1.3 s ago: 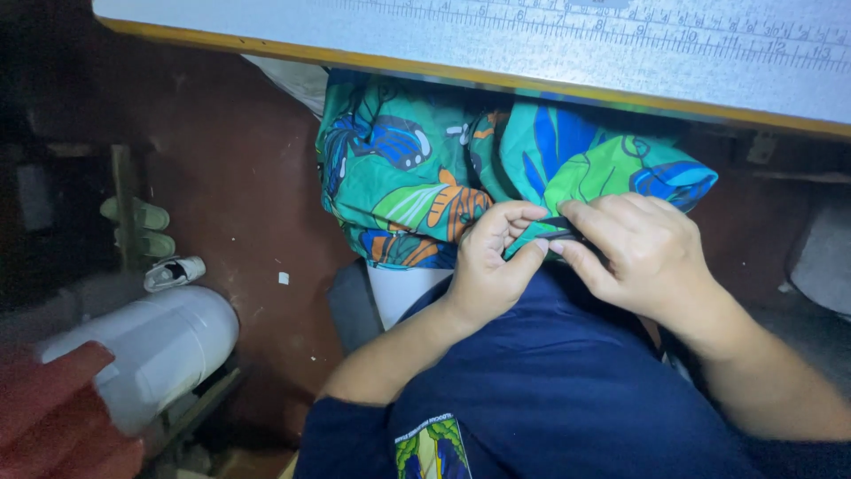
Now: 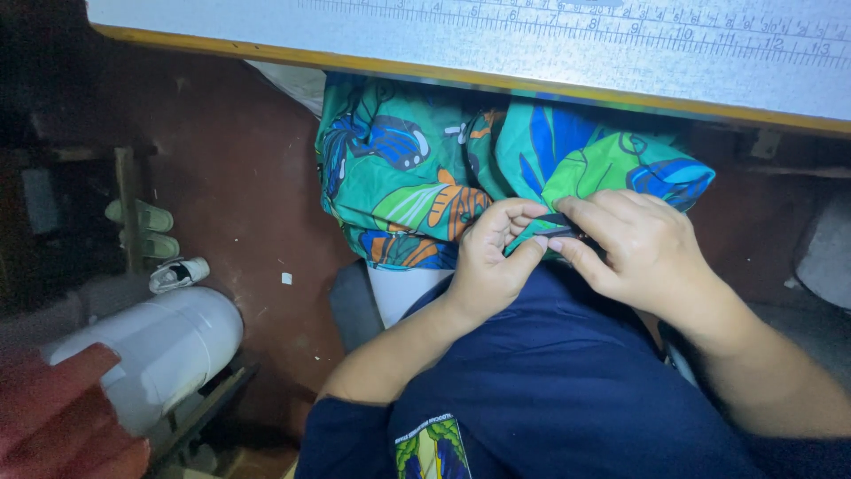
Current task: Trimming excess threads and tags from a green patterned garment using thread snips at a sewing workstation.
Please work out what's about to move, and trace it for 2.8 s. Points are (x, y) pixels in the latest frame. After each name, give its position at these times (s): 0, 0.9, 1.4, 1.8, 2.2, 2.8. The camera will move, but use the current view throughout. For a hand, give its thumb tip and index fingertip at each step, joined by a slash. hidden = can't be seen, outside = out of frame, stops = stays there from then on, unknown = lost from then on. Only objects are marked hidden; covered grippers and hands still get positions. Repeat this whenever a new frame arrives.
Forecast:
left hand: (541, 237)/(542, 210) (544, 233)/(544, 208) (543, 232)/(546, 206) (541, 230)/(544, 205) (536, 229)/(537, 203) (532, 233)/(519, 196)

